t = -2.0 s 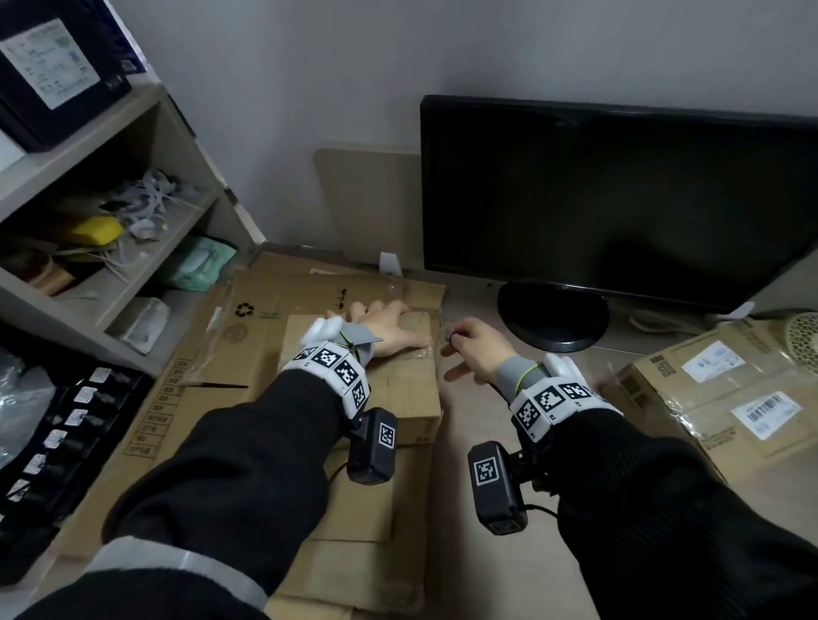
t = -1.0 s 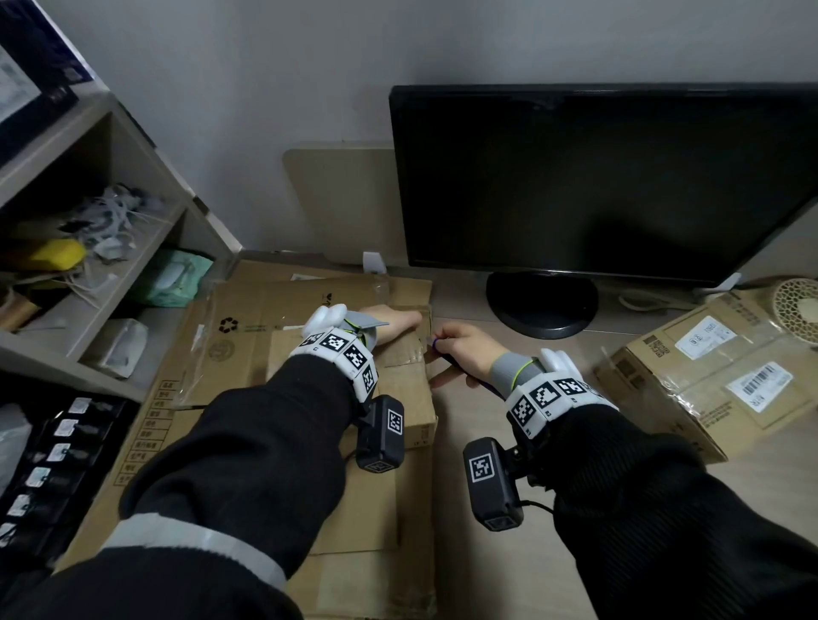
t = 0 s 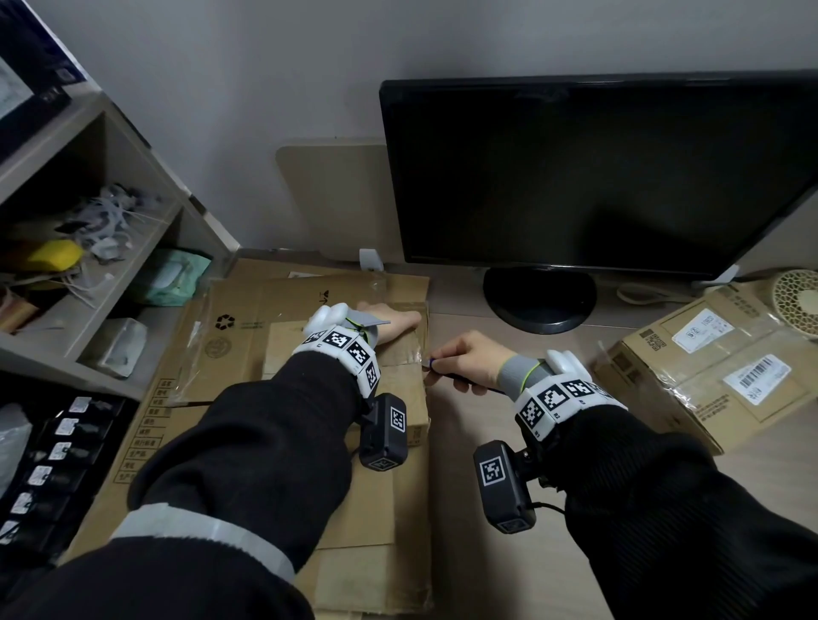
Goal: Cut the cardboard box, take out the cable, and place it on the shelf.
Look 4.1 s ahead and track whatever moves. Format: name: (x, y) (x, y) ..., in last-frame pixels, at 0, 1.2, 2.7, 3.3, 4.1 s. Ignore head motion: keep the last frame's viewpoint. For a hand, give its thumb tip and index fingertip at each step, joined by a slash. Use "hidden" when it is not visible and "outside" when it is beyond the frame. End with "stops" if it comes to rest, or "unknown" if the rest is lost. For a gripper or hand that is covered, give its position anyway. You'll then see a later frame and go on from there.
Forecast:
small brown cardboard box: (394, 375) (382, 374) (365, 405) (367, 406) (356, 367)
blue utility knife: (447, 373) (449, 379) (426, 389) (435, 374) (451, 369)
left hand: (416, 321)/(386, 324) (428, 346)/(389, 311) (418, 415)/(396, 310) (424, 405)/(398, 309) (328, 331)/(284, 308)
right hand: (437, 366)/(426, 379) (433, 367)/(427, 371) (428, 386)/(428, 393) (431, 367)/(435, 383) (406, 299)/(406, 306)

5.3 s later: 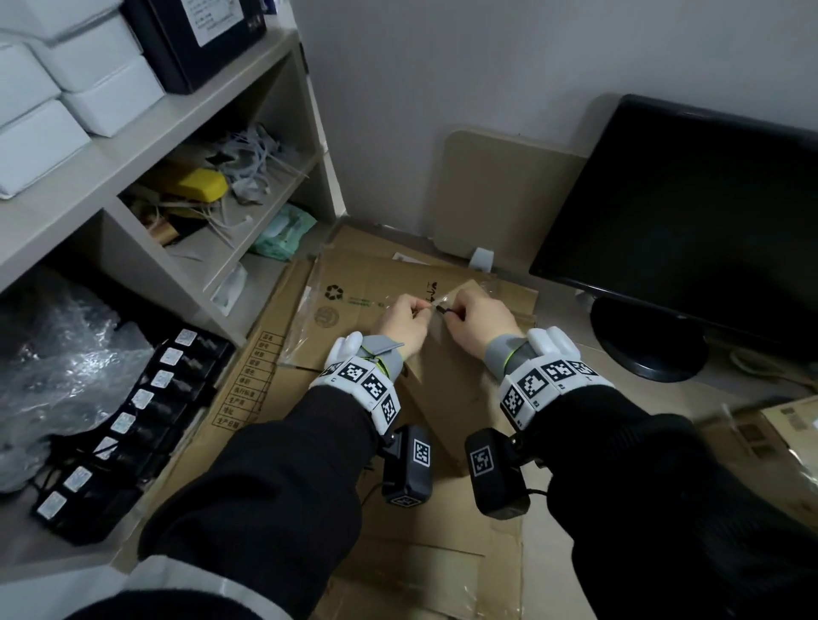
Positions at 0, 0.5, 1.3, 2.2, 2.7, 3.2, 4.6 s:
small brown cardboard box: (441, 371) (443, 372) (463, 372) (493, 388) (497, 391) (491, 394) (496, 408)
blue utility knife: (447, 309) (445, 318) (504, 377) (542, 382) (549, 384) (529, 405) (549, 398)
left hand: (424, 307)/(426, 306) (422, 304)/(422, 307) (423, 306)/(423, 303) (500, 342)/(502, 360) (491, 361)/(485, 368) (488, 364)/(483, 369) (510, 363)/(497, 378)
right hand: (450, 310)/(453, 317) (457, 323)/(456, 321) (511, 374)/(518, 384) (541, 386)/(536, 390) (550, 387)/(552, 384) (537, 407)/(533, 402) (545, 408)/(547, 380)

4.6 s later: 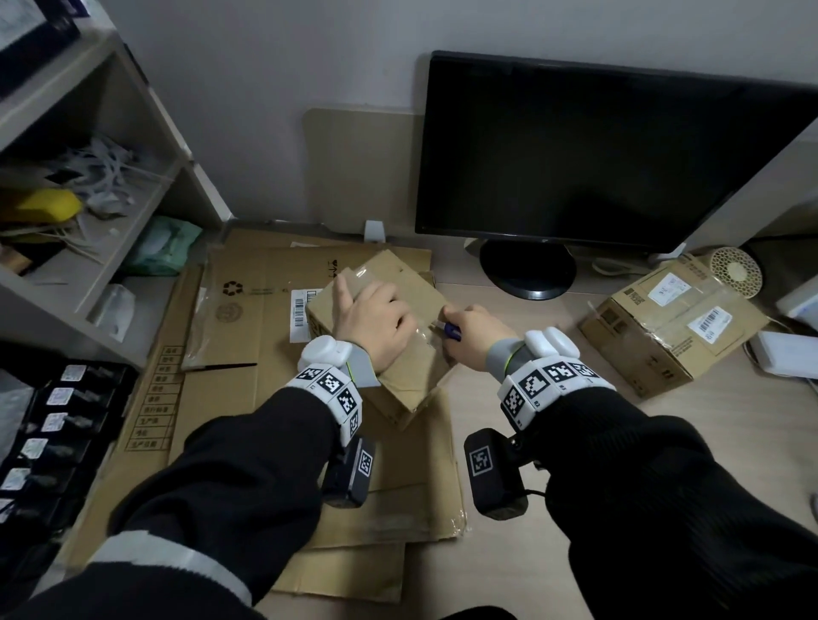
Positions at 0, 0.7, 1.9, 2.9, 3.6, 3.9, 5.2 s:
small brown cardboard box: (406, 352) (384, 334) (381, 338) (371, 342) (380, 338) (375, 335) (127, 510)
blue utility knife: (450, 331) hidden (438, 276) (459, 358) (448, 272) (442, 223) outside
black and red cable bundle: hidden (382, 336) (382, 336) (381, 334) (351, 259) (285, 176) outside
left hand: (406, 307)/(401, 325) (302, 363)/(306, 315) (376, 392)/(371, 320) (423, 399)/(397, 360) (373, 209)/(328, 242) (334, 192)/(261, 165) outside
right hand: (447, 339)/(446, 317) (456, 290)/(468, 318) (427, 312)/(446, 285) (435, 336)/(445, 313) (444, 318)/(461, 292) (415, 242)/(440, 240) outside

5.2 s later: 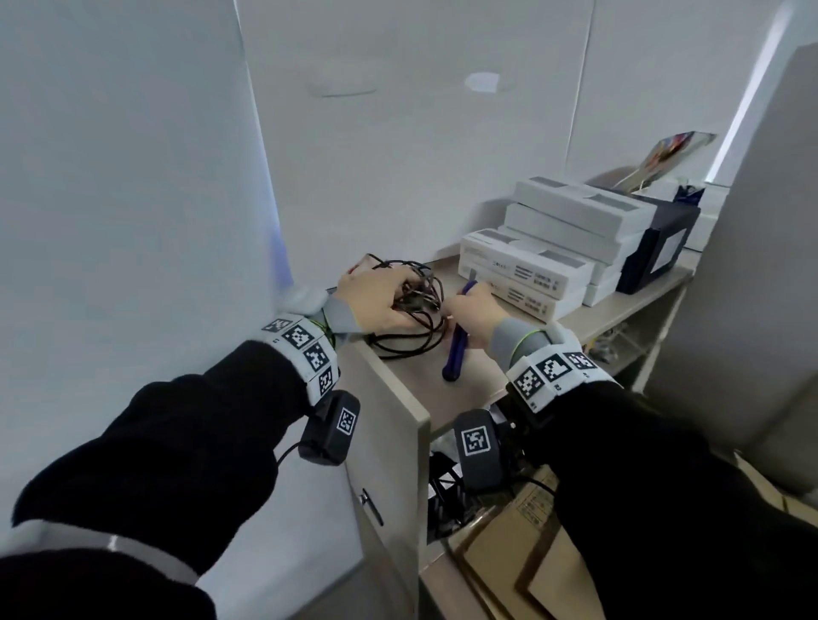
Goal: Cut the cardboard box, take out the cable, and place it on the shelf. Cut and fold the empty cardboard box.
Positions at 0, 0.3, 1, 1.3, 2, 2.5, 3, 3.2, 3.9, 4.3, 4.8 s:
small brown cardboard box: (582, 575) (582, 575) (582, 575) (582, 575) (806, 615) (794, 552) outside outside (720, 568) outside outside
blue utility knife: (459, 339) (446, 334) (531, 341) (738, 429) outside outside outside outside outside outside outside
black and red cable bundle: (406, 307) (405, 300) (382, 288) stops
left hand: (428, 323)/(418, 286) (433, 347)/(434, 298) (525, 288)/(502, 254) (732, 383)/(678, 342) outside outside outside (779, 483)/(773, 489) outside/(786, 516) outside outside/(779, 567)
right hand: (438, 310)/(451, 300) (428, 301)/(441, 297) (517, 312)/(526, 305) (719, 376)/(730, 374) outside outside outside outside outside outside outside

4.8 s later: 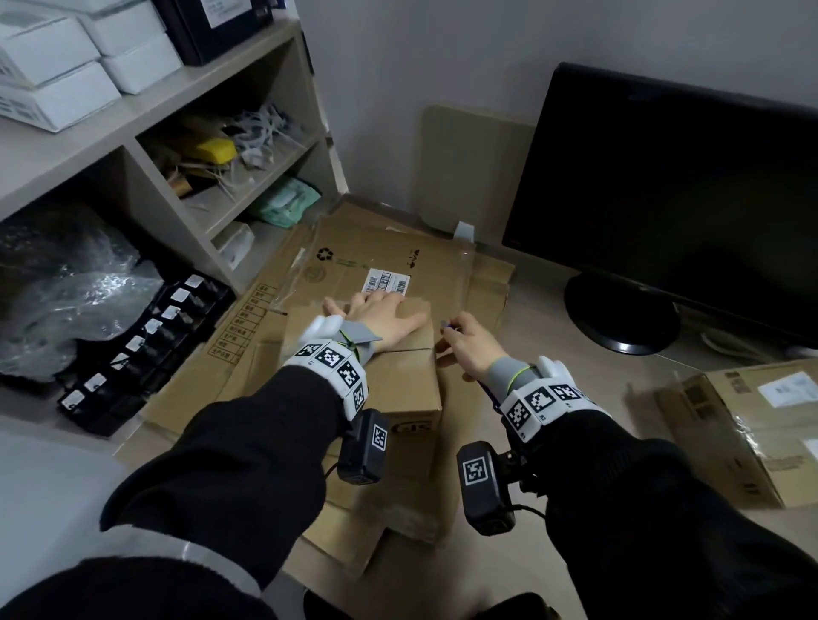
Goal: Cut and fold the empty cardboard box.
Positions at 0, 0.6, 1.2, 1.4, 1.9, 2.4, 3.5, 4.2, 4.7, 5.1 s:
small brown cardboard box: (394, 377) (402, 377) (405, 374) (407, 376) (401, 379) (366, 373) (395, 379) (396, 372) stops
blue utility knife: (467, 364) (446, 339) (460, 366) (466, 376) (508, 360) (445, 313) (515, 371) (495, 379) (482, 385) (485, 387)
left hand: (425, 314)/(402, 299) (441, 319)/(394, 305) (443, 324)/(398, 313) (438, 327)/(397, 313) (440, 331)/(399, 306) (376, 346)/(353, 272) (407, 350)/(380, 266) (437, 316)/(384, 299) (429, 313)/(385, 295) (445, 317)/(386, 294)
right hand: (444, 322)/(441, 327) (442, 333)/(436, 336) (441, 352)/(436, 352) (443, 366)/(438, 368) (481, 333)/(480, 339) (438, 312)/(437, 316) (476, 312)/(471, 314) (457, 332)/(454, 336) (449, 338)/(444, 339) (448, 339)/(443, 342)

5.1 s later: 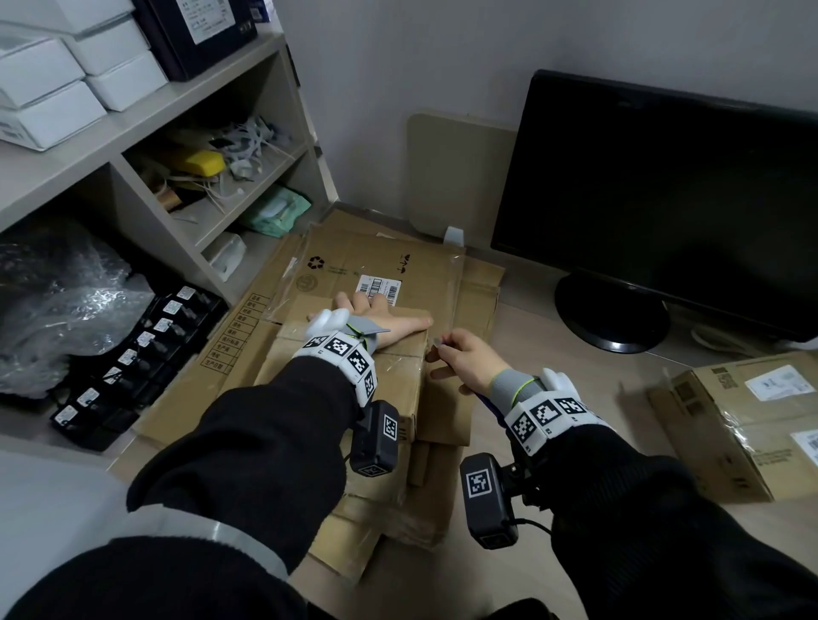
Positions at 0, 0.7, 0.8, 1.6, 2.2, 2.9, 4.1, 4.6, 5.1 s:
small brown cardboard box: (390, 373) (398, 371) (399, 371) (397, 377) (398, 377) (372, 366) (330, 362) stops
blue utility knife: (476, 390) (437, 350) (436, 351) (450, 382) (460, 392) (469, 345) (313, 307) stops
left hand: (434, 322)/(377, 300) (428, 329)/(395, 324) (432, 332)/(392, 326) (431, 334)/(380, 306) (431, 330)/(382, 312) (404, 308)/(381, 280) (323, 342)/(297, 312) stops
right hand: (438, 343)/(433, 346) (429, 343)/(427, 350) (431, 349)/(425, 356) (434, 374)/(429, 379) (433, 382)/(432, 384) (458, 329)/(455, 338) (308, 310)/(307, 306) (313, 311)/(316, 309) (313, 311)/(317, 310)

